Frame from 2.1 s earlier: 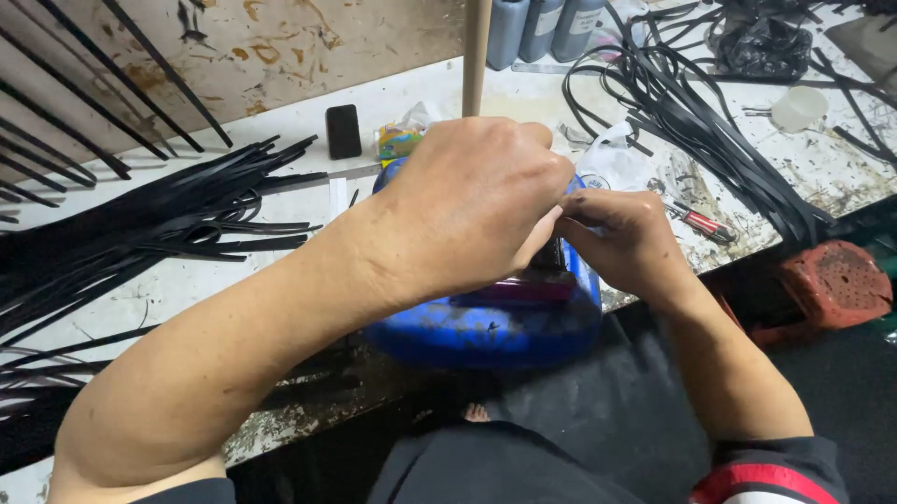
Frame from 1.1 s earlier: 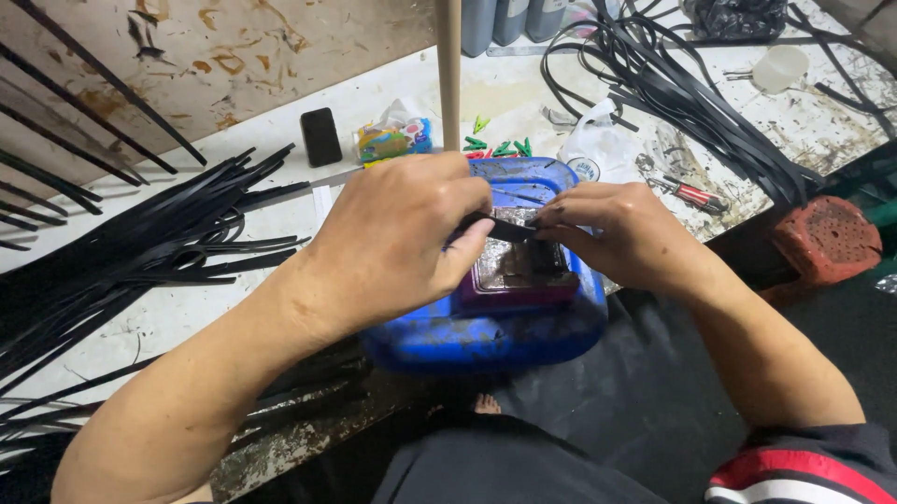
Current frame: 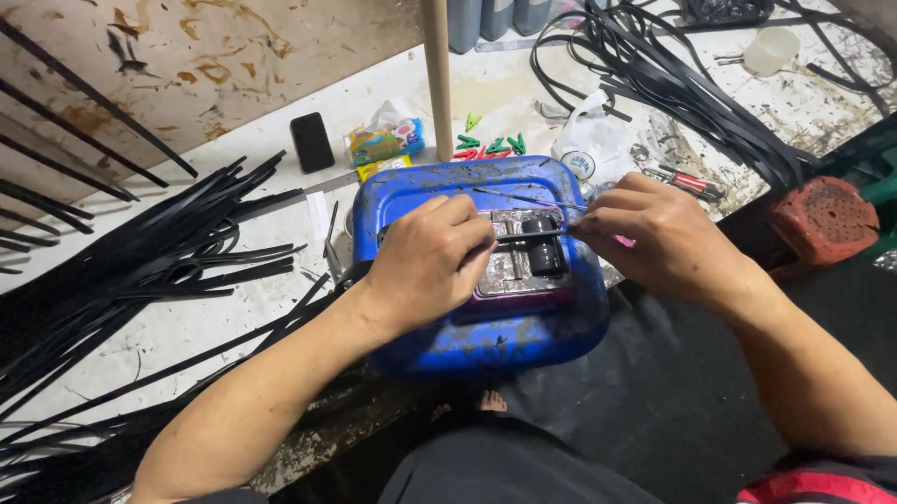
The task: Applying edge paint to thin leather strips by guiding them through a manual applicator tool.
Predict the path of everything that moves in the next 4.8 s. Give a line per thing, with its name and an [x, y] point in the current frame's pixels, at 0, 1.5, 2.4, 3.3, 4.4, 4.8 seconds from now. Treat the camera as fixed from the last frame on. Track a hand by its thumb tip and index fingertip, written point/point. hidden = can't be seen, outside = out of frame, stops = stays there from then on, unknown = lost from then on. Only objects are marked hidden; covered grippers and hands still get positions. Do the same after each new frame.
thin black leather strip: [530, 237] [556, 233] [553, 232] [540, 232] [544, 233] [547, 235]
left hand: [485, 244]/[483, 250] [514, 240]/[517, 246] [517, 238]/[518, 246] stops
right hand: [579, 233]/[582, 238] [594, 229]/[599, 230] [577, 227]/[583, 229] [549, 229]/[558, 232] [556, 229]/[562, 234] [565, 234]/[568, 230]

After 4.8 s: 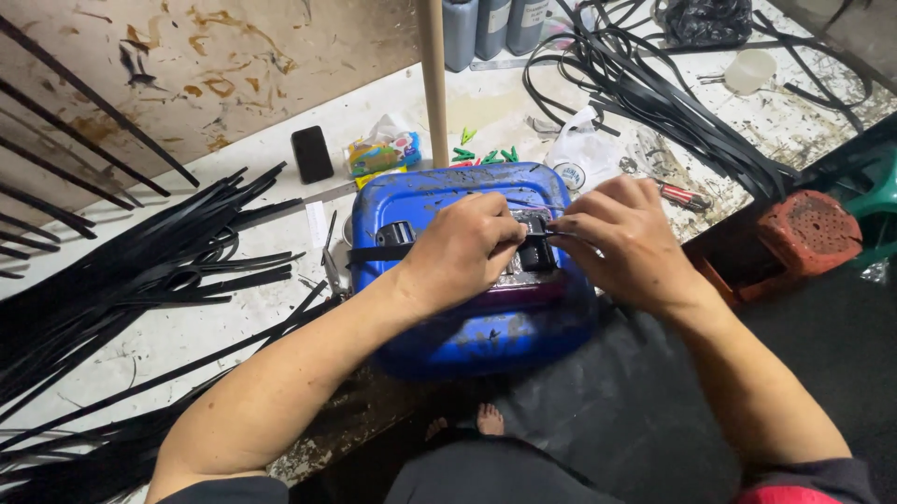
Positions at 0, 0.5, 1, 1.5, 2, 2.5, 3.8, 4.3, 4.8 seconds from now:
thin black leather strip: [538, 235] [543, 234] [555, 235] [562, 237] [566, 234] [570, 241] [538, 236] stops
right hand: [555, 234]/[558, 231] [562, 236]/[569, 231] [579, 239]/[582, 234] [592, 239]/[599, 240] [594, 240]/[603, 240] [595, 251]/[608, 252] [550, 236]/[559, 237] [547, 236]/[558, 237] [555, 236]/[564, 237]

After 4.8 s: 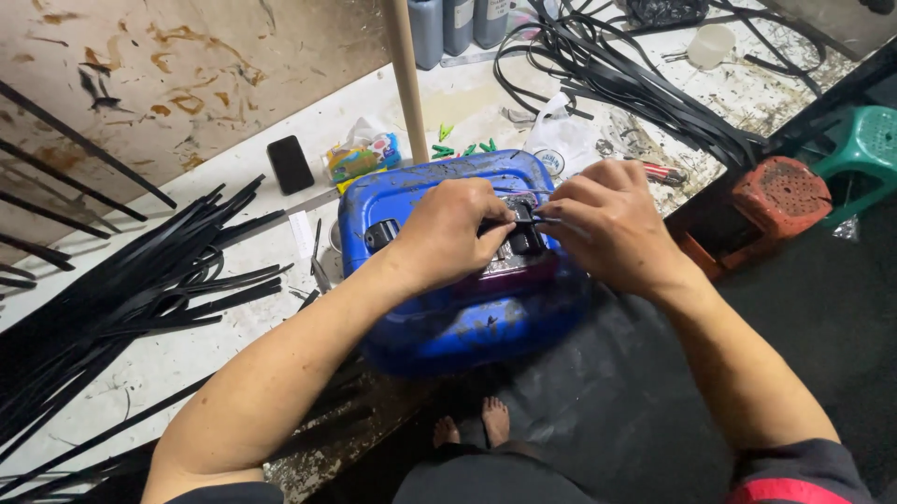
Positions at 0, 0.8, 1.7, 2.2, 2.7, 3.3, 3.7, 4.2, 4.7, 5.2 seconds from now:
thin black leather strip: [527, 221] [542, 220] [581, 206] [579, 199] [578, 205] [623, 230] [582, 304] [585, 398] [504, 464] outside
left hand: [502, 223]/[505, 229] [513, 224]/[516, 233] [539, 200]/[544, 206] [542, 202]/[549, 200] [551, 199]/[547, 209] [580, 230]/[580, 228] [605, 334]/[588, 334] [591, 415]/[591, 437] outside outside
right hand: [542, 220]/[551, 220] [556, 214]/[566, 223] [621, 191]/[612, 212] [620, 189]/[636, 205] [605, 194]/[629, 214] [652, 229]/[677, 264] [620, 330]/[625, 329] [658, 442]/[656, 433] [562, 434]/[554, 463] [530, 499]/[515, 495]

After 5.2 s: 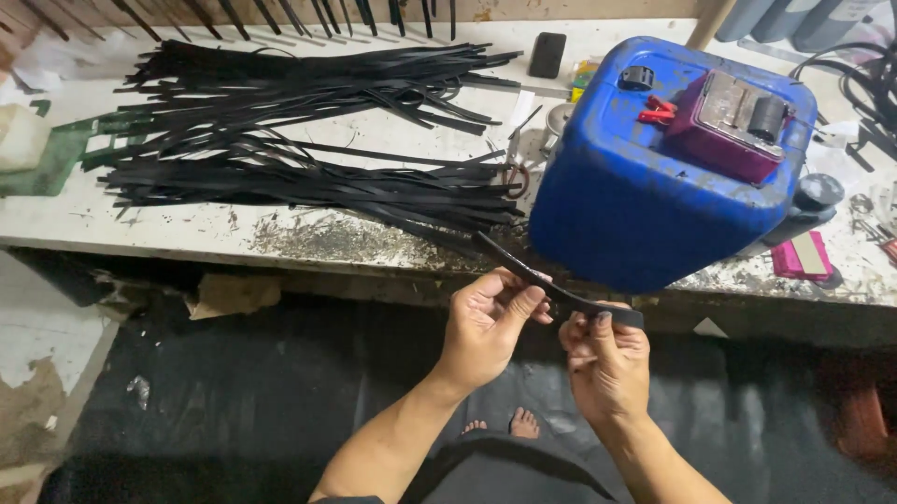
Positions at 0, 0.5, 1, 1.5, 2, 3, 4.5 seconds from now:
thin black leather strip: [561, 293] [539, 314] [529, 324] [534, 338] [533, 356] [555, 379] [643, 428]
left hand: [541, 292]/[546, 287] [525, 318]/[526, 317] [527, 333]/[530, 336] [537, 351]/[540, 354] [537, 362]/[538, 367] [554, 395]/[552, 400] [603, 428]/[607, 441]
right hand: [603, 314]/[590, 310] [602, 323]/[597, 332] [618, 336]/[612, 341] [632, 352]/[622, 354] [635, 365]/[631, 369] [619, 389]/[613, 382] [699, 449]/[709, 458]

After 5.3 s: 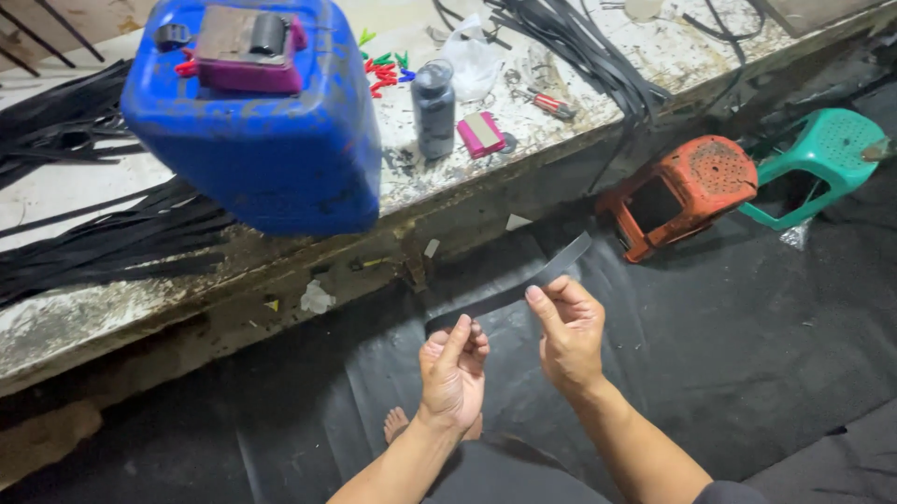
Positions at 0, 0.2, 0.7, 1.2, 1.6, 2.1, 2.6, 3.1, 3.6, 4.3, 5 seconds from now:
thin black leather strip: [505, 295] [541, 283] [569, 244] [531, 225] [499, 195] [535, 175] [533, 161] [491, 305] [679, 243] outside outside
left hand: [465, 319]/[470, 329] [471, 323]/[474, 331] [463, 323]/[463, 329] [428, 320]/[432, 339] [498, 228]/[473, 216] [517, 191]/[504, 202] [491, 190]/[467, 231] [441, 243]/[425, 277] [609, 235]/[604, 246] [890, 139]/[893, 148] outside
right hand: [531, 290]/[547, 307] [589, 259]/[593, 267] [604, 216]/[606, 220] [551, 200]/[564, 207] [491, 233]/[502, 246] [502, 252]/[524, 260] [495, 279]/[507, 277] [524, 286]/[529, 293] [726, 250]/[729, 270] outside outside

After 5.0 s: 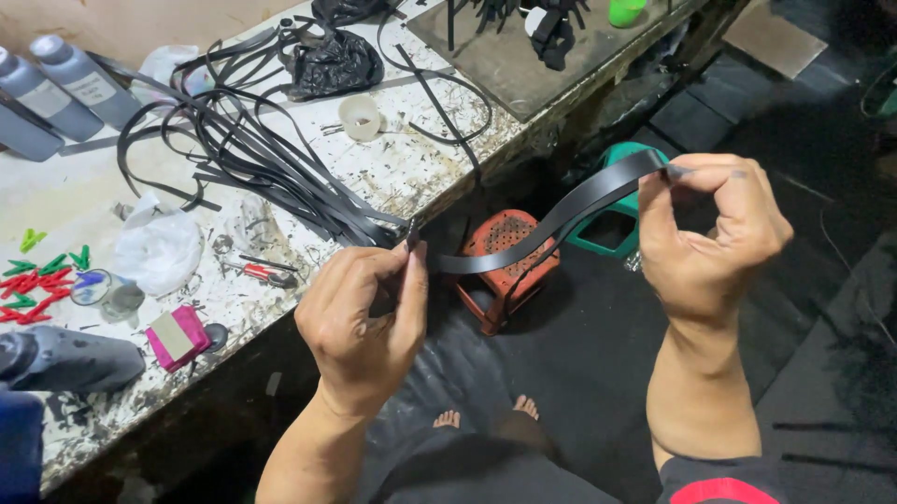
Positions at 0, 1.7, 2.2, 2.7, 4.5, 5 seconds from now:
thin black leather strip: [575, 207] outside outside outside outside outside
left hand: [416, 245]/[406, 265] [569, 32]/[568, 44] outside unknown
right hand: [657, 162]/[676, 188] outside unknown

